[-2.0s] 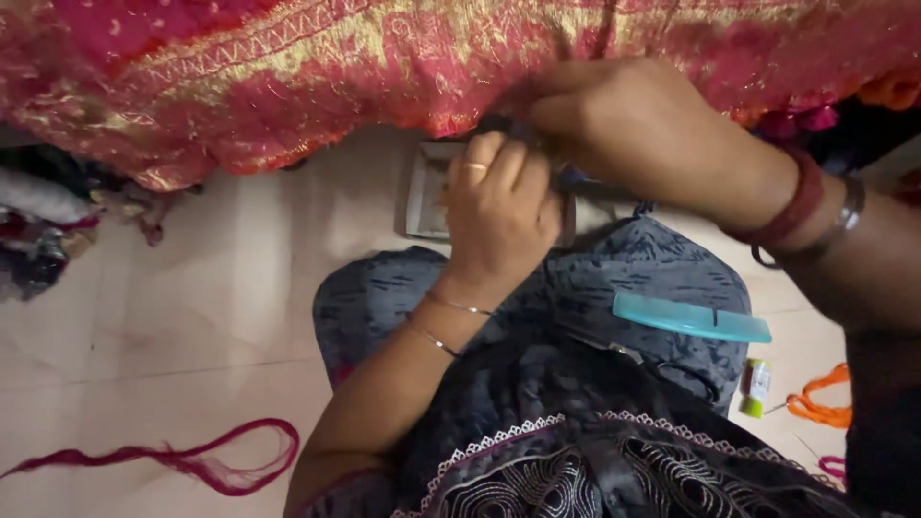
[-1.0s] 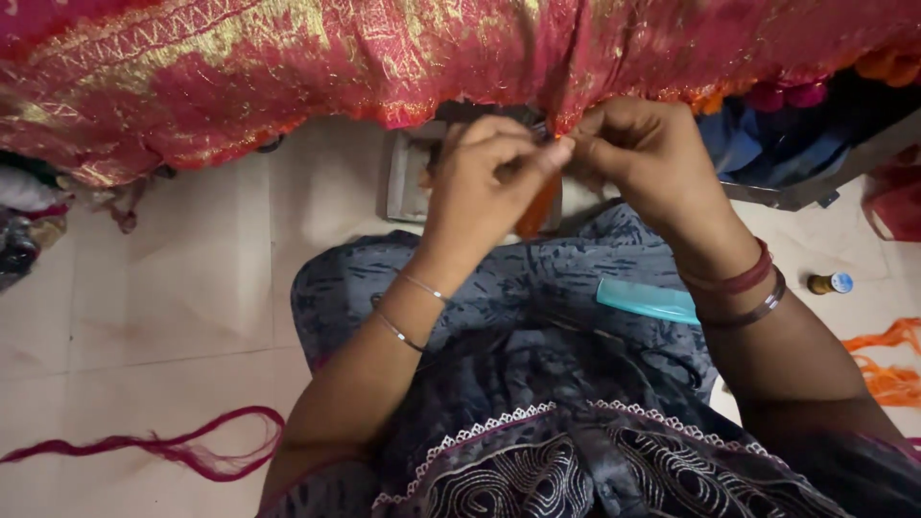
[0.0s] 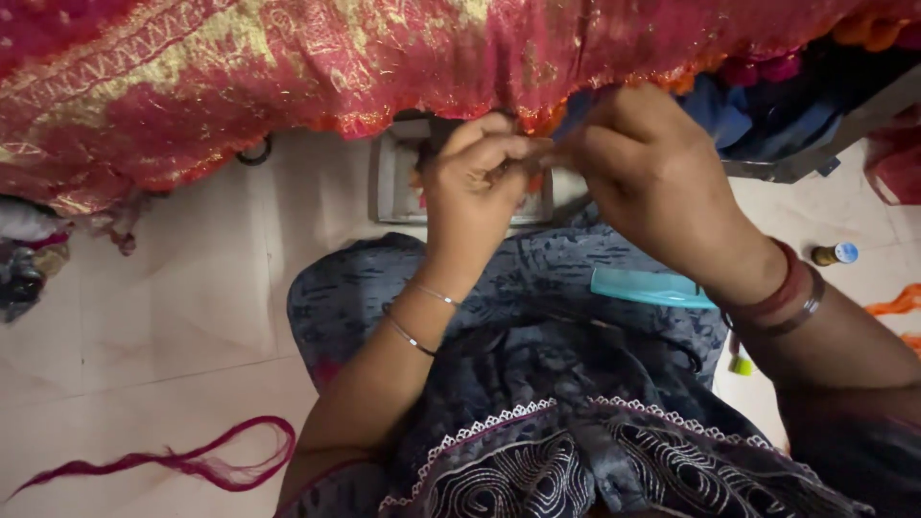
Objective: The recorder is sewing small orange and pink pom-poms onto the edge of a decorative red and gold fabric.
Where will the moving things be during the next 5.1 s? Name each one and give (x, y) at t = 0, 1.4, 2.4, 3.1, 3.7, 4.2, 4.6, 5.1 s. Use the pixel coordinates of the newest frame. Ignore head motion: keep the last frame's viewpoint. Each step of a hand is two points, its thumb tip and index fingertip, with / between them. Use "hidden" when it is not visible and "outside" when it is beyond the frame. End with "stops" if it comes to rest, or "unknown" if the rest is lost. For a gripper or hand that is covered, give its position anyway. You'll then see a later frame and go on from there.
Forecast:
short orange thread bundle with needle: (535, 176) (523, 193) (519, 180) stops
left hand: (538, 160)/(542, 145) (553, 184)/(548, 173) (499, 133)/(493, 135) (525, 157)/(525, 153) (520, 156)/(514, 142) (543, 167)/(534, 163) (544, 149)/(531, 150) (536, 157)/(532, 155)
right hand: (579, 156)/(562, 147) (559, 153)/(569, 145) (575, 156)/(556, 145) (546, 147)/(547, 117) (547, 144)/(539, 128) (604, 131)/(612, 119) (599, 141)/(611, 138) (573, 167)/(576, 160)

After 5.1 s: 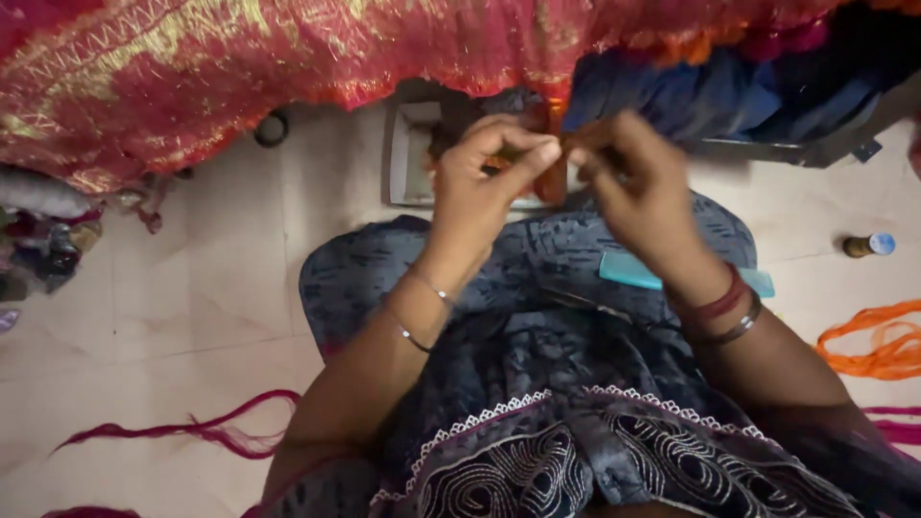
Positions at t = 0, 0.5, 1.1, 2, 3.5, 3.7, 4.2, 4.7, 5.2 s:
black-handled scissors: (604, 308) (604, 308) (685, 317) (678, 190) (660, 318) (619, 334) stops
short orange thread bundle with needle: (554, 161) (521, 117) (492, 144) (481, 128) (455, 262) (459, 270) (492, 190) (530, 138) (505, 167)
left hand: (544, 144)/(541, 142) (512, 130)/(505, 133) (491, 69)/(491, 74) (512, 58)/(515, 35) (451, 277)/(464, 282) (436, 293)/(451, 298) (447, 202)/(438, 181) (523, 81)/(512, 33) (531, 154)/(515, 117)
right hand: (583, 155)/(586, 148) (690, 372)/(673, 335) (721, 375)/(720, 364) (728, 261)/(739, 239) (695, 351)/(663, 334) (609, 271)/(589, 263) (562, 182)/(547, 172) (662, 148)/(672, 113) (551, 170)/(547, 163)

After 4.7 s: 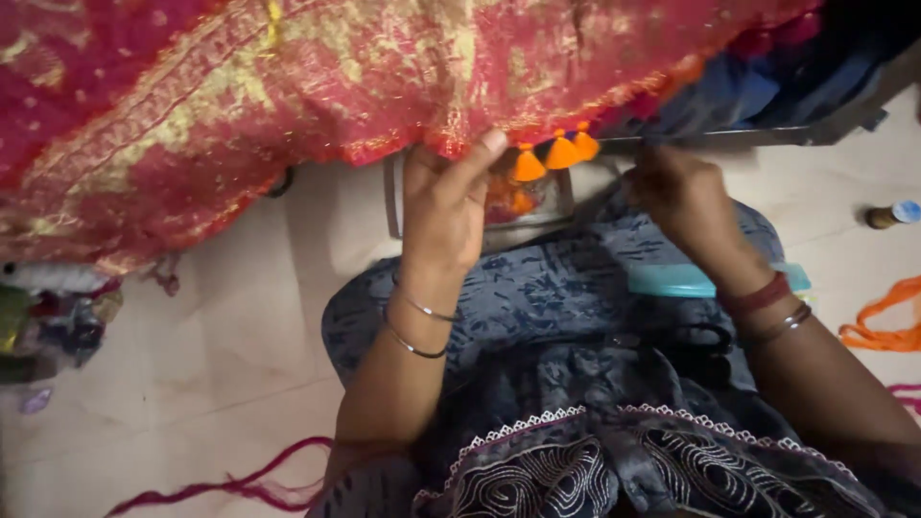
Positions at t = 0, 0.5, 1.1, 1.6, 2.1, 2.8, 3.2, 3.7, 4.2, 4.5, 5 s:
turquoise comb: (705, 281) (705, 281) (705, 281) (705, 281) (698, 253) (915, 268) (857, 248) (799, 257) (778, 302) (740, 385) (740, 385)
short orange thread bundle with needle: (501, 193) (483, 215) (347, 292) (375, 327) stops
short pink thread bundle with needle: (345, 397) (345, 397) (345, 397) (327, 387) (422, 293) (819, 186) (734, 269) (731, 265) (672, 226) (666, 243) (606, 243)
left hand: (492, 138)/(478, 95) (509, 199)/(492, 165) (307, 303)/(304, 307) (403, 384)/(409, 371) (413, 267)/(408, 265) (787, 193)/(794, 201) (686, 283)/(684, 292) (681, 273)/(677, 284) (651, 264)/(665, 249) (634, 272)/(635, 265) (570, 145)/(569, 120)
right hand: (640, 173)/(646, 141) (530, 210)/(526, 204) (436, 264)/(443, 262) (558, 281)/(552, 268) (730, 290)/(724, 262) (899, 316)/(916, 302) (837, 300)/(840, 291) (806, 300)/(820, 283) (694, 266)/(689, 243) (764, 201)/(752, 201) (615, 195)/(607, 181)

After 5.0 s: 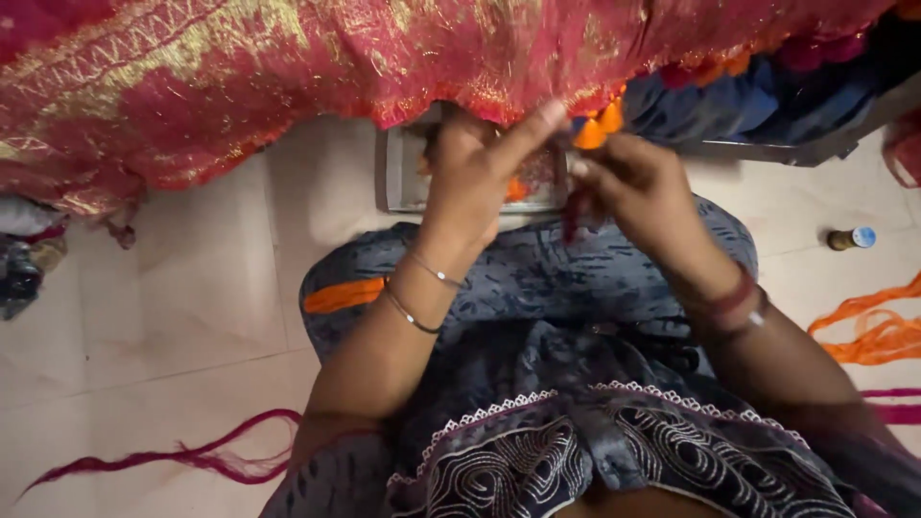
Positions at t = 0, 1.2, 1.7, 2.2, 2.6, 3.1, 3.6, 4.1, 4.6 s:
short pink thread bundle with needle: (573, 213) hidden (554, 152) (561, 149) (564, 150) (551, 148) (639, 65) (546, 142) (555, 148)
left hand: (546, 112)/(548, 90) (568, 139)/(570, 161) (559, 105)/(578, 142) (556, 106)/(583, 113) (559, 104)/(587, 111) (555, 89)/(580, 103) (555, 133)/(550, 120) (537, 137)/(564, 138) (531, 134)/(532, 121)
right hand: (587, 172)/(580, 158) (623, 151)/(642, 138) (609, 96)/(633, 85) (649, 41)/(675, 44) (664, 52)/(695, 55) (669, 12)/(685, 4) outside/(884, 8) (606, 207)/(582, 188) (579, 100)/(565, 105)

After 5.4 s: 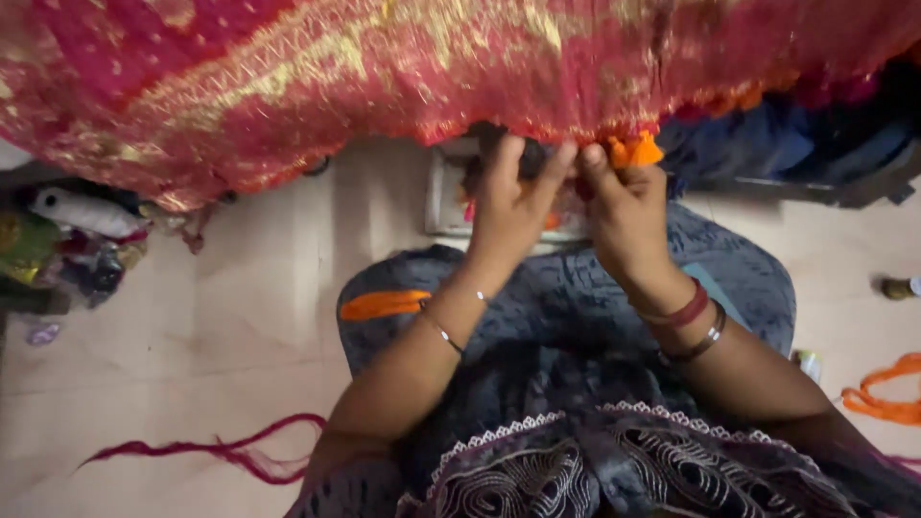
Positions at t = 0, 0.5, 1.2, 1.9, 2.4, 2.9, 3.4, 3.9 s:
turquoise comb: (705, 282) (714, 326) (690, 158) (683, 142) (668, 182) (555, 330) stops
short pink thread bundle with needle: (583, 184) (554, 166) (553, 196) (553, 208) (554, 175) (548, 178) (576, 182) (569, 189)
left hand: (565, 150)/(549, 145) (556, 133)/(559, 125) (562, 142)/(571, 135) (557, 143)/(563, 154) (556, 139)/(564, 149) (546, 178)/(567, 185) (564, 170)/(573, 160) (565, 196)/(568, 189)
right hand: (590, 154)/(577, 159) (706, 287)/(711, 264) (648, 182)/(610, 153) (620, 187)/(592, 159) (624, 204)/(586, 193) (583, 201)/(572, 180) (584, 172)/(570, 191) (586, 148)/(571, 139)

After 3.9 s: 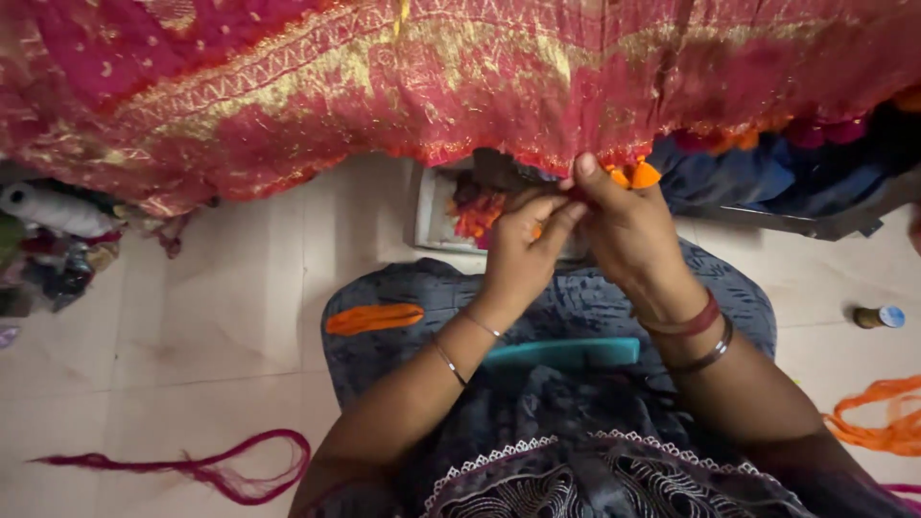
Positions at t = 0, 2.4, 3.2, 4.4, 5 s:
left hand: (574, 206)/(577, 199) (579, 174)/(572, 162) (565, 163)/(560, 154) (561, 159)/(578, 154) (573, 167)/(590, 169)

